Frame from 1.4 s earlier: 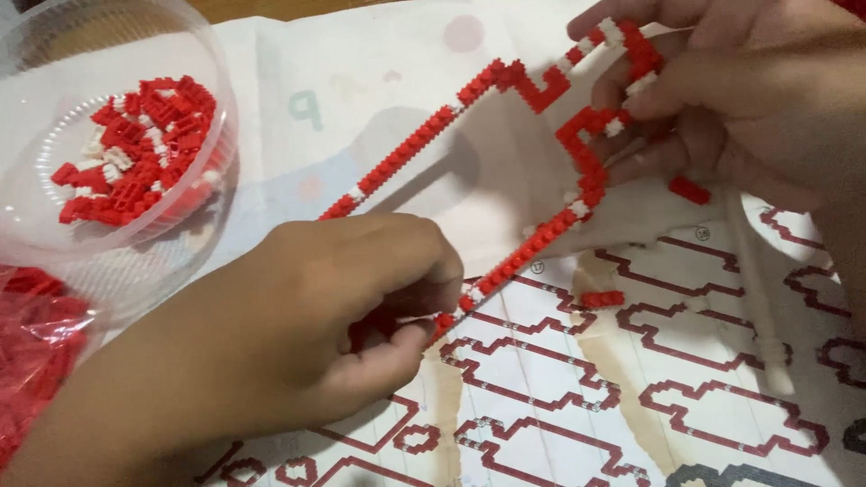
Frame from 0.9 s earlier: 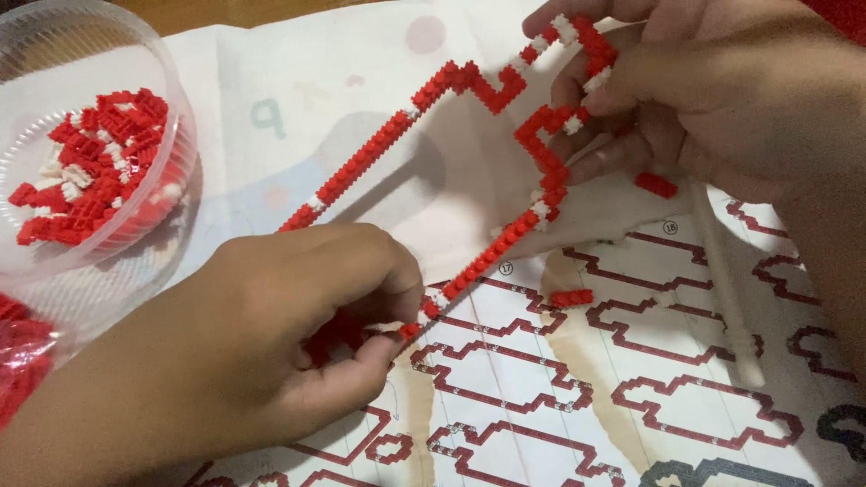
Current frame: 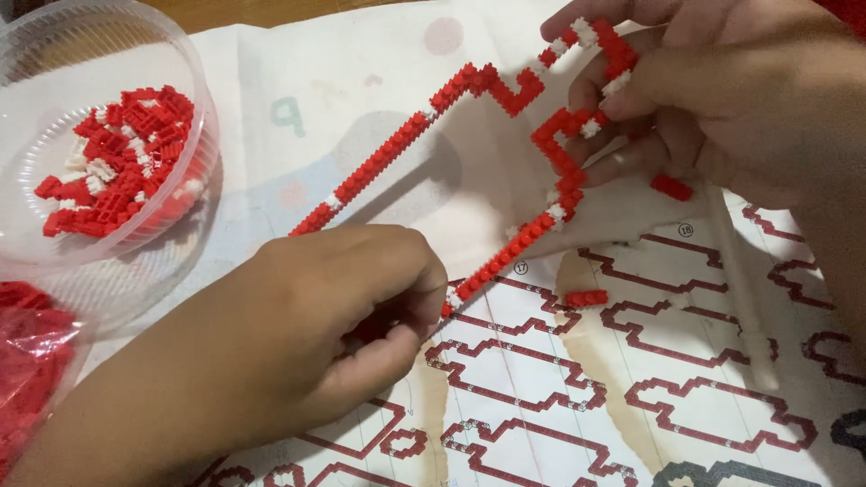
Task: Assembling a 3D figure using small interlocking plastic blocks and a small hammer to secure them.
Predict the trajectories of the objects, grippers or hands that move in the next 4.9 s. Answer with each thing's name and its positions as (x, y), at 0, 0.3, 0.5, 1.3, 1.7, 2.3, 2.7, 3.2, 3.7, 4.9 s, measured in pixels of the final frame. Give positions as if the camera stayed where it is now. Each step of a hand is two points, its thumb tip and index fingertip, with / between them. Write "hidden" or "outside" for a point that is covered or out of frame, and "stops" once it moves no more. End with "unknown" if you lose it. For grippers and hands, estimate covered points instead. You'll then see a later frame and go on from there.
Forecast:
left hand: (400, 328)/(410, 332) (404, 330)/(414, 331) (403, 330)/(416, 331) (405, 327)/(419, 324) (409, 321)/(417, 323) (410, 333)/(422, 326) (410, 339)/(418, 333) (411, 337)/(421, 331) (412, 341)/(423, 328) (408, 343)/(420, 340)
right hand: (612, 94)/(561, 32) (616, 92)/(555, 34) (618, 93)/(556, 34) (619, 93)/(548, 30) (620, 93)/(551, 33) (621, 96)/(544, 37) (620, 105)/(546, 42) (618, 105)/(541, 43) (617, 113)/(544, 48) (616, 113)/(540, 42)

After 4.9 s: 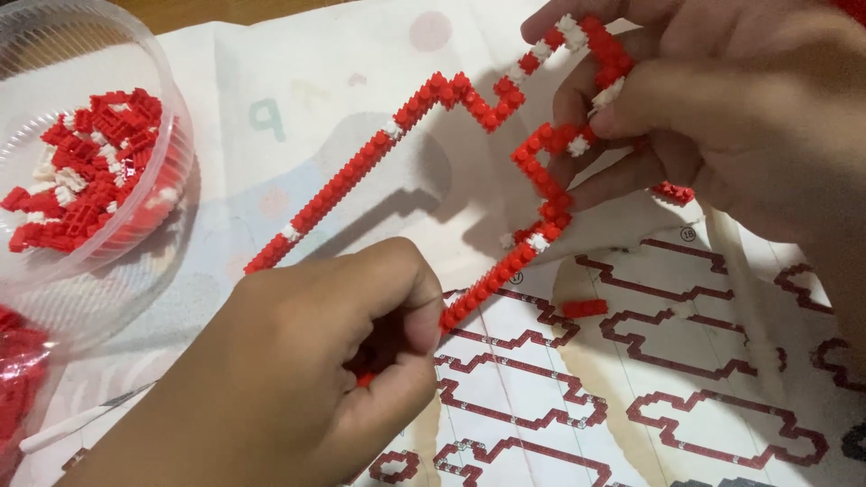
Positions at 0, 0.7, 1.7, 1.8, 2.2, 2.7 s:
right hand: (614, 115)/(532, 39) (612, 114)/(531, 44) (587, 353)/(564, 394) (586, 351)/(556, 390) (588, 346)/(556, 388) (581, 347)/(544, 382)

